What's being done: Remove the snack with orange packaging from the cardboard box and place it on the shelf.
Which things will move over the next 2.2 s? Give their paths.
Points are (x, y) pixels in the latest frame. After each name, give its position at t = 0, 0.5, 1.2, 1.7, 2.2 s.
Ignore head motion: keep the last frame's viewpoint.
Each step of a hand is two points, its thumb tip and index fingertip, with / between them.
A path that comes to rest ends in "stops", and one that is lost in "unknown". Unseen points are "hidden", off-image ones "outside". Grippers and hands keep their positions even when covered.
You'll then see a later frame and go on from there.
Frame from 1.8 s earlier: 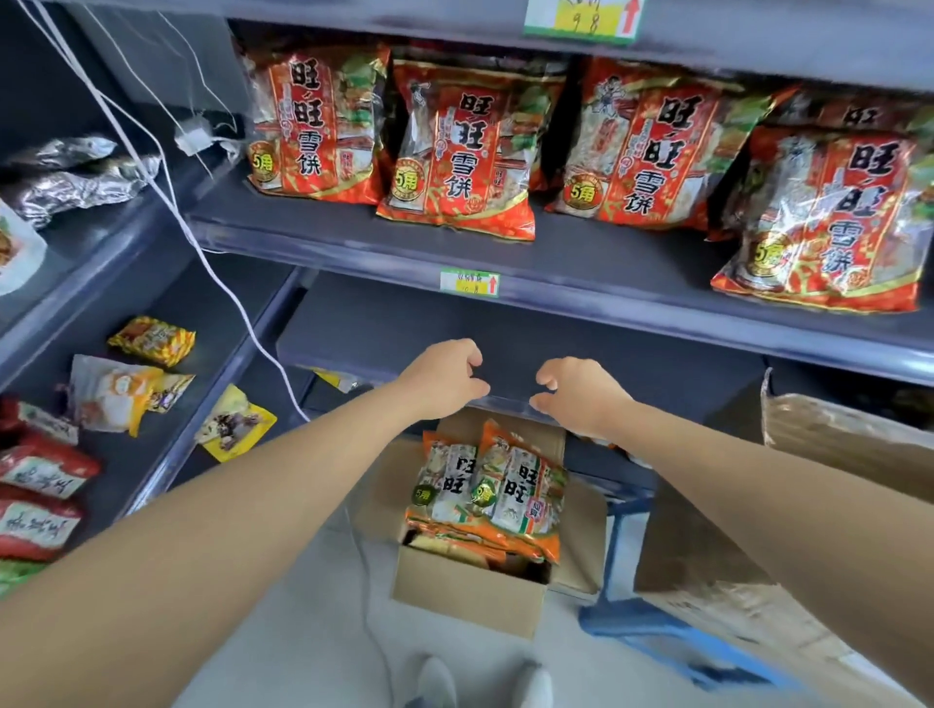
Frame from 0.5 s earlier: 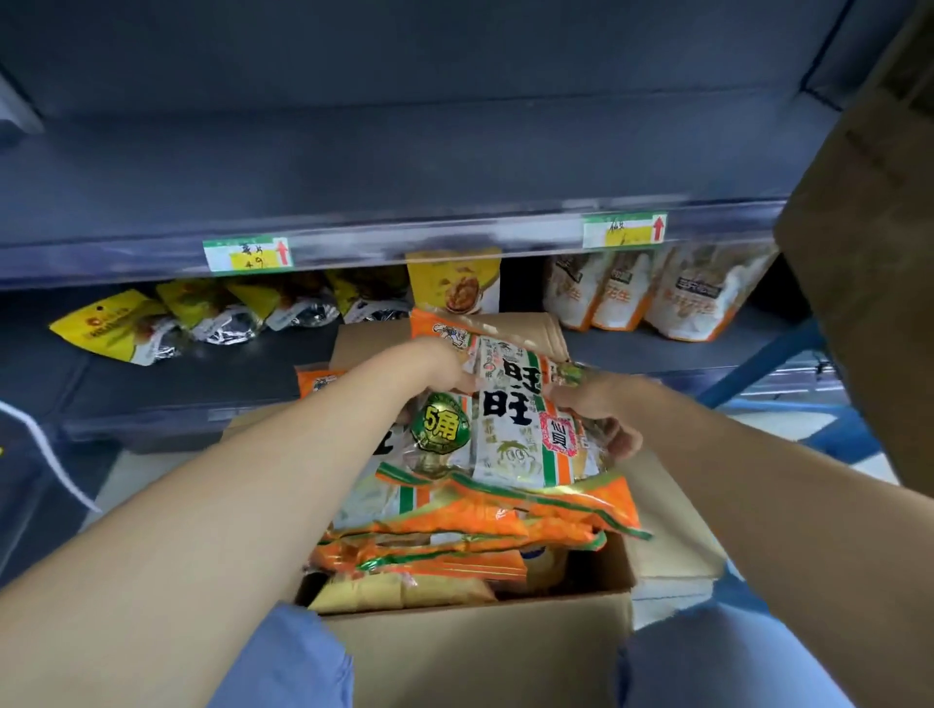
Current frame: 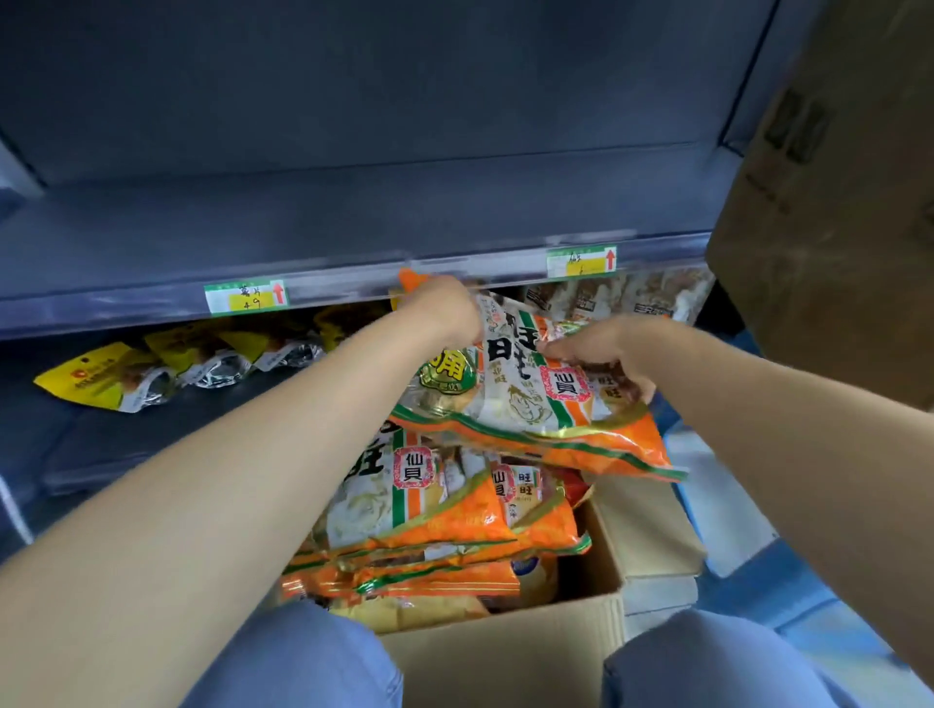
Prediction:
orange rice cracker bag: (525, 380) (513, 179) (512, 62) (542, 73) (536, 69)
left hand: (475, 326)/(449, 302) (451, 170)/(421, 128) (461, 83)/(459, 51) (482, 104)/(491, 82) (484, 102)/(471, 85)
right hand: (537, 342)/(581, 347) (552, 184)/(600, 163) (578, 75)/(621, 16) (584, 75)/(609, 48) (588, 103)/(599, 75)

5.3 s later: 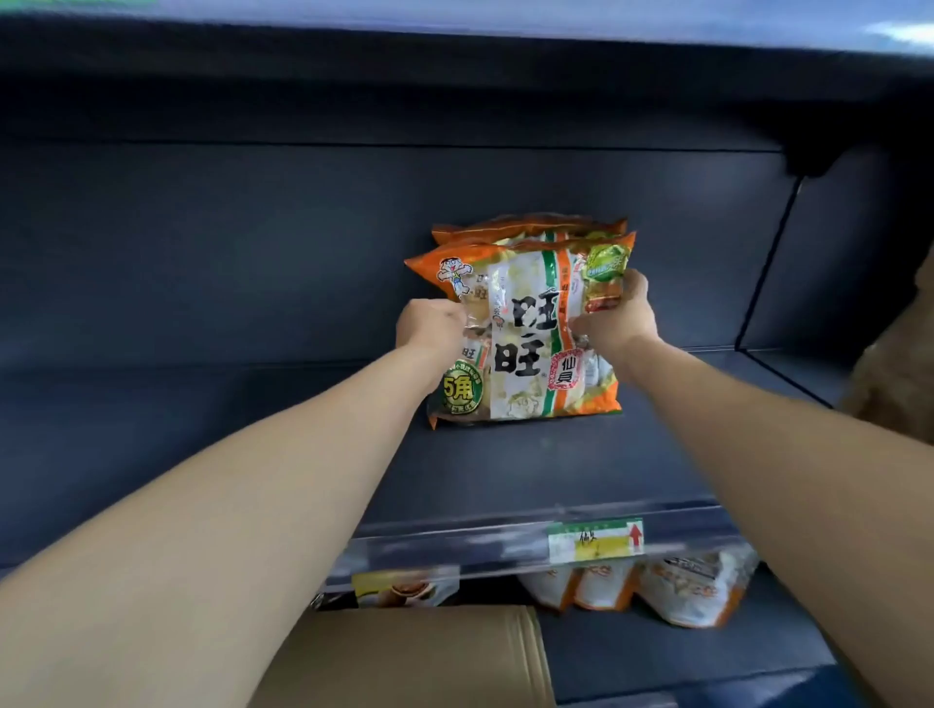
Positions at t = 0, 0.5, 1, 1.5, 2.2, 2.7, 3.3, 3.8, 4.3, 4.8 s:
orange rice cracker bag: hidden hidden outside outside outside outside (537, 383) (541, 352) (538, 349) (492, 414)
left hand: (457, 320)/(468, 320) (437, 340)/(431, 330) outside/(367, 703) outside outside (372, 691)/(348, 706) (457, 358)/(459, 344) (473, 376)/(458, 307) (459, 364)/(426, 338) outside
right hand: (574, 322)/(621, 271) (579, 341)/(598, 306) outside outside outside outside (615, 331)/(683, 289) (583, 351)/(659, 309) (598, 349)/(635, 349) outside

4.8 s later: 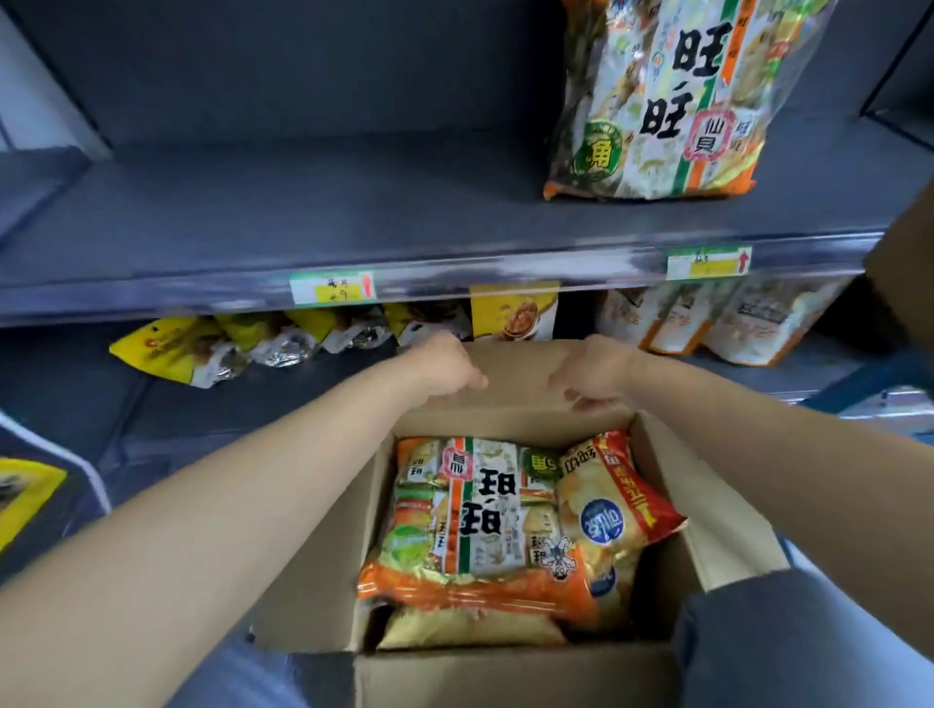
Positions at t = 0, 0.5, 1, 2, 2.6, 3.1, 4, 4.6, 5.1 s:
orange rice cracker bag: (474, 526) (470, 532) (477, 524) (504, 427) (601, 194) (646, 163) (699, 99) (672, 87) (664, 31)
left hand: (488, 383)/(469, 377) (436, 477)/(417, 466) (444, 475)/(425, 471) (475, 373)/(457, 347) (566, 121)/(541, 88) (585, 86)/(538, 76) (642, 23)/outside outside (528, 50)/(509, 40)
right hand: (558, 384)/(558, 391) (503, 487)/(526, 477) (511, 481)/(523, 473) (568, 381)/(596, 382) (686, 186)/(703, 190) (719, 106)/(754, 113) outside outside (742, 26)/(879, 70)

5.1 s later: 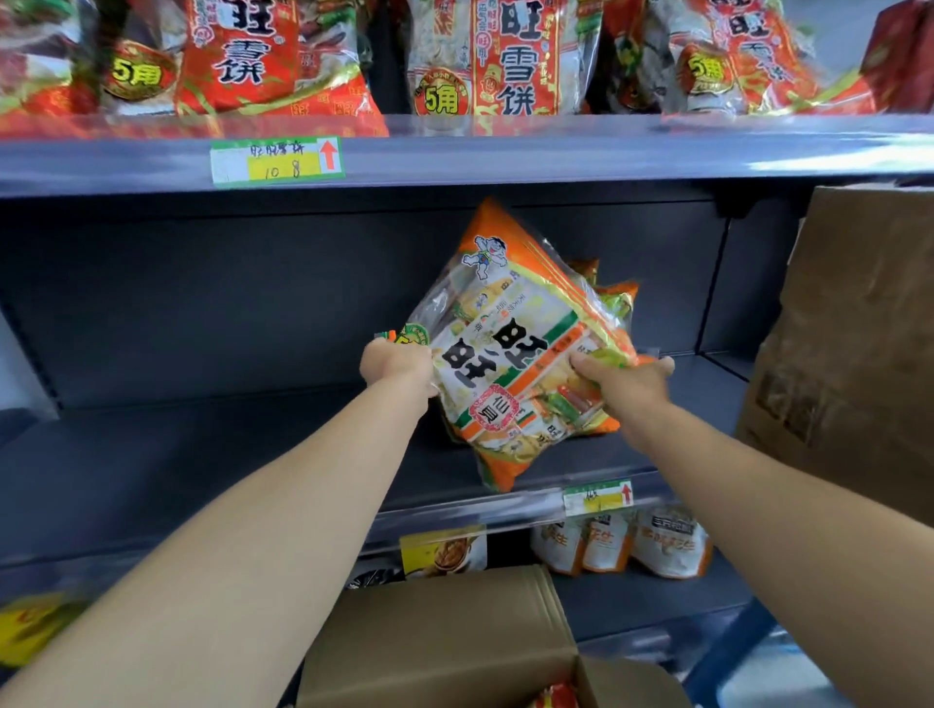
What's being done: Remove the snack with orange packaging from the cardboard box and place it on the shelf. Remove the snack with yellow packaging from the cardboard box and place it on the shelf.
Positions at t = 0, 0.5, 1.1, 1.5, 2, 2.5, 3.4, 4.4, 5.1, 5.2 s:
orange rice cracker bag: (514, 347) (558, 350) (556, 367) (558, 366) (511, 364) stops
yellow potato chip bag: (555, 698) (555, 698) (555, 698) (555, 698) (555, 698) (555, 698) outside outside (486, 699) (487, 669)
left hand: (421, 358)/(408, 351) (508, 405)/(466, 401) (514, 402)/(496, 398) (515, 404)/(496, 404) (458, 522)/(449, 523) outside outside outside outside/(287, 661) (284, 691)/(255, 646)
right hand: (561, 348)/(665, 362) (585, 379)/(619, 367) (605, 384)/(625, 358) (610, 392)/(640, 382) (522, 487)/(509, 495) outside/(516, 700) outside/(552, 697) outside (448, 661)/(467, 604) (440, 630)/(458, 571)

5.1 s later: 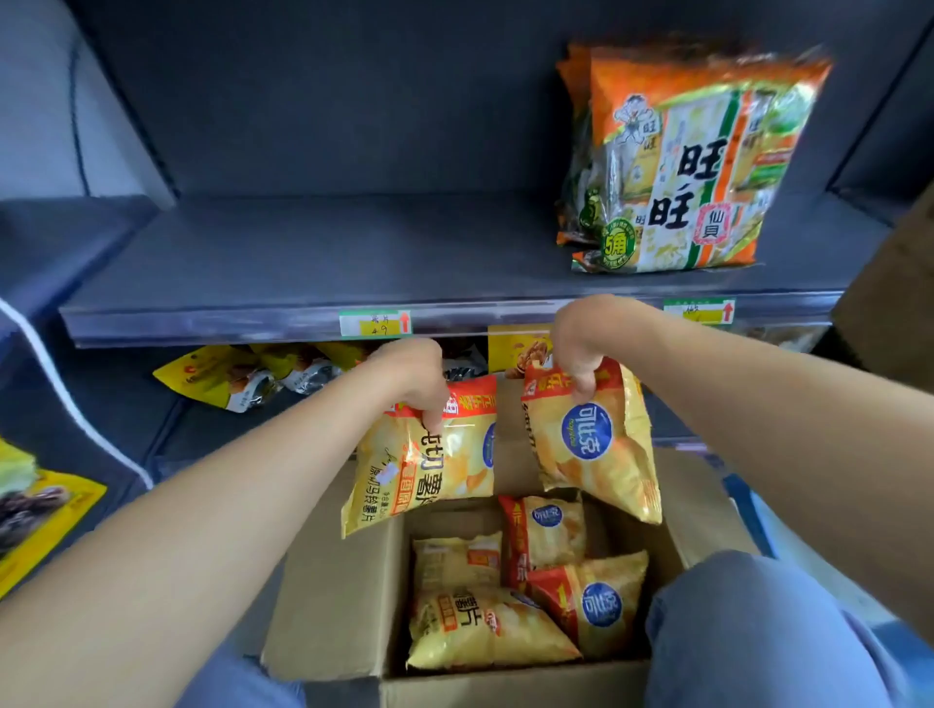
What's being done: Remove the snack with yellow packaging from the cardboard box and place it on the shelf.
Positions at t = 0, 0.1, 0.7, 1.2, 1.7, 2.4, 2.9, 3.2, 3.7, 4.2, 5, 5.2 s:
yellow potato chip bag: (423, 455) (418, 429) (315, 252) (316, 198) (350, 216) (369, 237) (372, 238) (365, 236) (367, 178) (319, 152) (319, 144) (317, 142)
yellow potato chip bag: (591, 435) (597, 413) (527, 229) (449, 226) (456, 239) (481, 230) (483, 227) (474, 217) (467, 171) (430, 156) stops
left hand: (445, 431)/(425, 396) (435, 405)/(410, 372) (295, 231)/(282, 223) (294, 209)/(277, 195) (320, 211)/(303, 202) (369, 213)/(347, 234) (375, 214)/(347, 224) (371, 216)/(348, 223) (361, 177)/(331, 167) (301, 164)/(275, 150) (328, 162)/(301, 160) (321, 163)/(297, 160)
right hand: (562, 405)/(574, 374) (560, 381)/(571, 346) (505, 153)/(491, 137) (409, 131)/(395, 110) (409, 189)/(426, 127) (458, 228)/(485, 228) (460, 221)/(523, 210) (458, 218)/(507, 202) (466, 186)/(498, 167) (431, 174)/(457, 148) (453, 176)/(460, 150) (457, 175)/(460, 149)

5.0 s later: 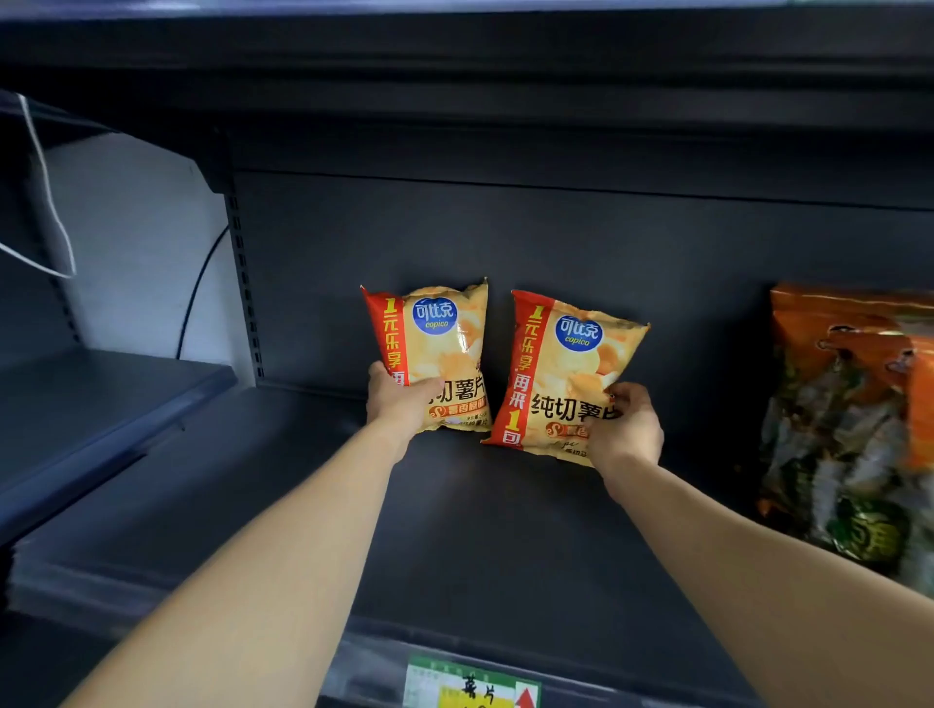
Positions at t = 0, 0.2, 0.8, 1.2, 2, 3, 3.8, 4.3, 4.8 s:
yellow potato chip bag: (433, 358) (431, 355) (427, 357) (430, 367) (421, 378) (423, 439) stops
yellow potato chip bag: (569, 380) (566, 380) (562, 378) (559, 382) (551, 388) (557, 452) stops
left hand: (439, 379)/(407, 371) (430, 377)/(402, 369) (460, 372)/(358, 338) (454, 386)/(366, 338) (475, 417)/(435, 372) outside outside outside outside
right hand: (600, 420)/(611, 387) (604, 418)/(611, 386) (598, 410)/(608, 378) (601, 412)/(606, 378) (582, 433)/(585, 402) outside outside outside outside

